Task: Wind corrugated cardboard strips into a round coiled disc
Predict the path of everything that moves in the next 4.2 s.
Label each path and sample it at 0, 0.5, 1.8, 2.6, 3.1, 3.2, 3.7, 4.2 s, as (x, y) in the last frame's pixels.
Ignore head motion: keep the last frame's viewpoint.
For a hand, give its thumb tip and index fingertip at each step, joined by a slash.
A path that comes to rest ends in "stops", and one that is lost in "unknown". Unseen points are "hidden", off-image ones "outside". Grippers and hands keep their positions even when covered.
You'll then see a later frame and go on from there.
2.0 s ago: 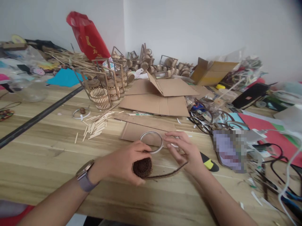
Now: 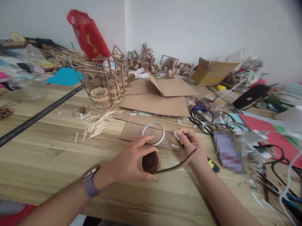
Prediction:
coiled corrugated cardboard disc: (150, 161) (151, 155) (152, 157) (151, 156) (149, 152) stops
thin white tape roll: (153, 134) (148, 139) stops
small white tape piece: (176, 135) (163, 155) (159, 154) (159, 153) (156, 150) stops
left hand: (156, 182)/(159, 155) (158, 169)/(158, 145) (159, 170)/(160, 151) (157, 169)/(157, 145) (149, 156)/(155, 143) (148, 156)/(155, 143) stops
right hand: (178, 132)/(176, 134) (166, 155)/(165, 156) (158, 158)/(160, 149) (158, 158)/(155, 147) (155, 157)/(158, 158) (156, 157)/(157, 159) (159, 156)/(156, 160) (159, 158)/(154, 159)

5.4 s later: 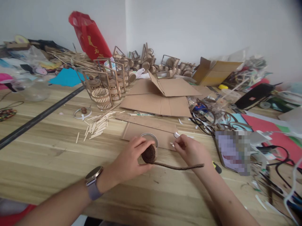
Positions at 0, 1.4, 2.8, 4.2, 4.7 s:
coiled corrugated cardboard disc: (148, 153) (153, 160) (152, 152) (153, 150) (139, 143)
left hand: (152, 163)/(156, 144) (156, 172)/(161, 152) (147, 158)/(155, 142) (153, 157)/(158, 139) (145, 151)/(147, 137)
right hand: (177, 143)/(178, 146) (165, 151)/(166, 154) (158, 148)/(162, 159) (155, 150)/(160, 162) (159, 149)/(153, 146)

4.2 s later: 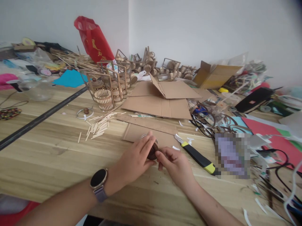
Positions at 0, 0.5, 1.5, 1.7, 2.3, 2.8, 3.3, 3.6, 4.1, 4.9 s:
coiled corrugated cardboard disc: (153, 151) (140, 143) (141, 167) (141, 166) (143, 164) (145, 161) (147, 163) (148, 165) (148, 155) (153, 156)
thin white tape roll: (146, 137) (151, 144) (153, 147) (153, 147) (147, 143) (145, 138) (146, 140) (147, 141) (145, 132) (144, 133)
small white tape piece: hidden hidden hidden hidden hidden (158, 148) (156, 146) (163, 143) (176, 136) (167, 157)
left hand: (153, 158)/(158, 140) (145, 152)/(147, 138) (143, 189)/(152, 164) (143, 188)/(153, 163) (144, 180)/(151, 161) (145, 172)/(150, 153) (147, 173)/(151, 157) (148, 175)/(151, 162) (149, 168)/(154, 148) (158, 173)/(159, 147)
right hand: (156, 151)/(160, 163) (159, 150)/(153, 147) (162, 150)/(158, 147) (164, 151)/(158, 148) (159, 152)/(156, 151) (165, 145)/(163, 147) (158, 149)/(154, 149) (158, 149)/(157, 154) (175, 135)/(176, 136) (172, 158)/(170, 155)

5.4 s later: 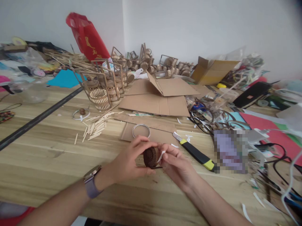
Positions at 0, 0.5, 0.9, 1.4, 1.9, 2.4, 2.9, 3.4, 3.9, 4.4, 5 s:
coiled corrugated cardboard disc: (151, 157) (152, 157) (152, 158) (151, 157) (151, 157) (150, 159) (146, 149) (147, 151) stops
small white tape piece: (161, 156) (161, 155) (161, 154) (157, 151) (157, 151) (157, 155) (152, 146) stops
left hand: (157, 176)/(158, 146) (158, 176)/(158, 146) (158, 176)/(158, 146) (157, 172)/(157, 145) (155, 170)/(156, 146) (156, 173)/(156, 145) (144, 156)/(151, 139) (144, 157)/(150, 140) stops
right hand: (164, 155)/(162, 154) (162, 157)/(163, 154) (161, 157)/(162, 154) (157, 157)/(158, 150) (157, 157)/(159, 150) (155, 163)/(153, 152) (154, 153)/(154, 154) (157, 152)/(155, 156) stops

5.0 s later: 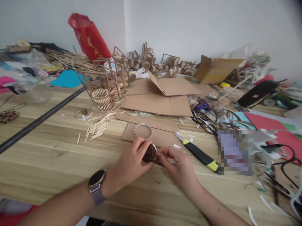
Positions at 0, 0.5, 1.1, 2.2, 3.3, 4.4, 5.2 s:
left hand: (147, 159)/(153, 143) (147, 158)/(152, 142) (147, 160)/(153, 144) (149, 163)/(154, 145) (150, 162)/(156, 143) (153, 164)/(156, 140) (159, 170)/(158, 141)
right hand: (160, 153)/(156, 156) (160, 154)/(154, 154) (161, 157)/(159, 159) (196, 130)/(193, 131) (162, 158)/(163, 160) (159, 158)/(166, 157) (160, 149)/(161, 151)

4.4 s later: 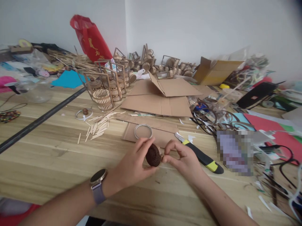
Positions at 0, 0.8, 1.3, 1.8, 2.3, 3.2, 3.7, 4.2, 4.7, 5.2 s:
coiled corrugated cardboard disc: (153, 156) (151, 155) (152, 155) (150, 150) (138, 135) (132, 135) stops
long straight cardboard strip: hidden hidden hidden (144, 99) (199, 69) (180, 142) (178, 139) (161, 126) (148, 119) (147, 118)
left hand: (153, 164)/(157, 140) (160, 170)/(158, 141) (155, 170)/(156, 143) (152, 162)/(152, 138) (138, 139)/(139, 125) (170, 189)/(170, 188) (172, 182)/(170, 180) (164, 161)/(160, 162) (157, 148)/(157, 147) (159, 154)/(156, 143)
right hand: (159, 158)/(166, 157) (161, 149)/(161, 151) (146, 99)/(145, 96) (144, 100)/(143, 96) (191, 74)/(187, 71) (182, 127)/(183, 127) (182, 131)/(177, 129) (167, 147)/(166, 150) (159, 166)/(159, 168) (162, 162)/(158, 164)

